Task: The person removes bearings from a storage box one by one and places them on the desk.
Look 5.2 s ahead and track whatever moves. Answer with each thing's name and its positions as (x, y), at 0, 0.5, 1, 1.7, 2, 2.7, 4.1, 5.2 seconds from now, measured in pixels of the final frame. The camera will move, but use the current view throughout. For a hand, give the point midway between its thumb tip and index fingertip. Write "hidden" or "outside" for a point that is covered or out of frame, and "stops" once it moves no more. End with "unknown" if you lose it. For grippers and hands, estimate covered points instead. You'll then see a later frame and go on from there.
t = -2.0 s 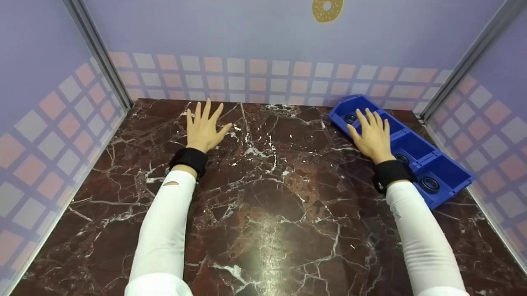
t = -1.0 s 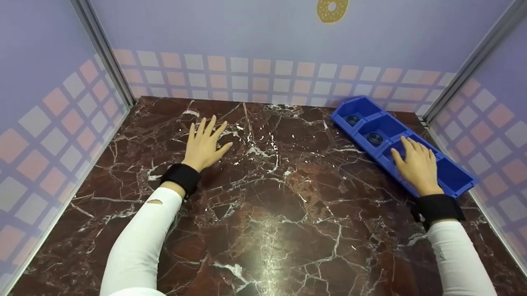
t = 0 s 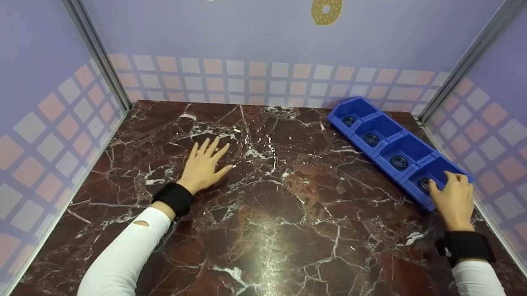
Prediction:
blue four-compartment storage box: (395, 150) (395, 150) (395, 150) (395, 149) (395, 150) (394, 149) (383, 152) (371, 155)
left hand: (227, 152) (232, 159) (237, 162) stops
right hand: (436, 174) (451, 183) (448, 189) (442, 192) (440, 193) (439, 195) (435, 195) (425, 191)

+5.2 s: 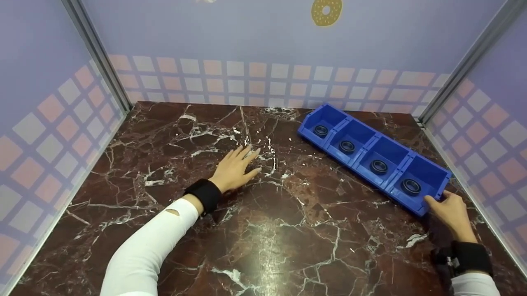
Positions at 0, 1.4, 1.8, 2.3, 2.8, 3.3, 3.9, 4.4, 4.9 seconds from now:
blue four-compartment storage box: (371, 156) (348, 160) (345, 162) (340, 164) (336, 165) (332, 167) (327, 166) (324, 165) (321, 164)
left hand: (257, 156) (262, 141) (262, 138) (262, 137) (261, 136) (262, 138) (257, 140) (255, 140) (252, 142)
right hand: (425, 192) (410, 191) (407, 192) (405, 191) (402, 192) (399, 192) (394, 188) (391, 184) (389, 181)

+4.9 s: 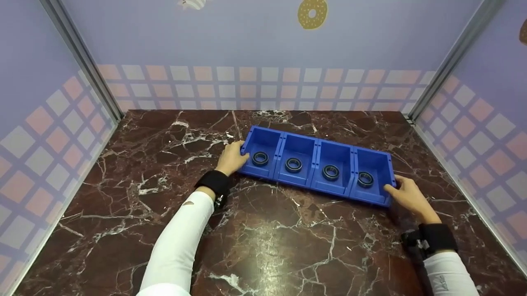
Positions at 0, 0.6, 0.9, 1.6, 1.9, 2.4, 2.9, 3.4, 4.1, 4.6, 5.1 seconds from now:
blue four-compartment storage box: (315, 164) (311, 164) (308, 164) (299, 163) (294, 163) (287, 164) (281, 164) (276, 165) stops
left hand: (245, 145) (241, 148) (237, 150) (226, 153) (221, 155) (213, 157) (205, 158) (200, 159) stops
right hand: (382, 178) (376, 174) (372, 173) (363, 168) (359, 167) (352, 165) (346, 164) (342, 163) (338, 162) (339, 162) (342, 157)

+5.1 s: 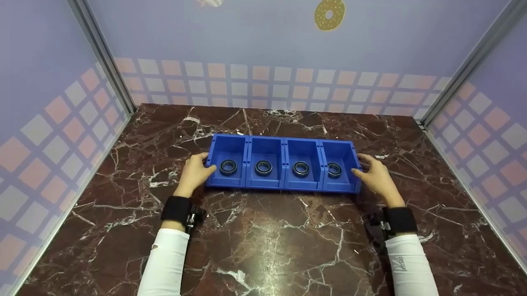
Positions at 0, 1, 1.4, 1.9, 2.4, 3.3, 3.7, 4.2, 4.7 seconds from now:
right hand: (352, 159) (337, 151) (332, 154) (328, 162) (327, 165) (327, 169) (329, 169) (327, 167) (328, 164)

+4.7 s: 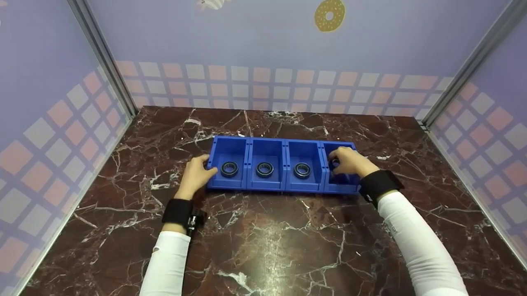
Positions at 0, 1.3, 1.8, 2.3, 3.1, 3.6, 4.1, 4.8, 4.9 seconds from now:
black and silver ring bearing: (336, 163) (338, 157) (339, 155) (340, 154) (343, 154) (345, 154) (348, 158) (352, 164) (352, 165)
right hand: (329, 165) (330, 158) (331, 155) (332, 154) (335, 154) (337, 155) (339, 158) (342, 165) (343, 166)

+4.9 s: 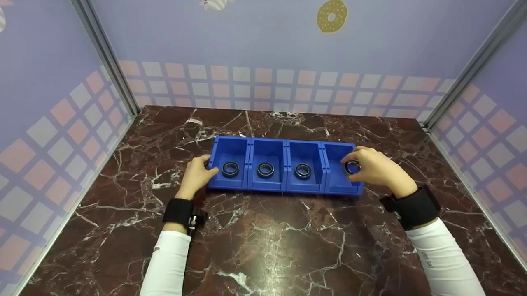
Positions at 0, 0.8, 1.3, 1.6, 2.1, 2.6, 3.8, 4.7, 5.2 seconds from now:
black and silver ring bearing: (353, 167) (356, 177) (357, 185) (358, 191) (359, 199) (359, 206) (355, 219) (351, 228) (350, 231)
right hand: (343, 167) (345, 176) (346, 185) (347, 190) (349, 198) (348, 205) (345, 219) (341, 231) (340, 234)

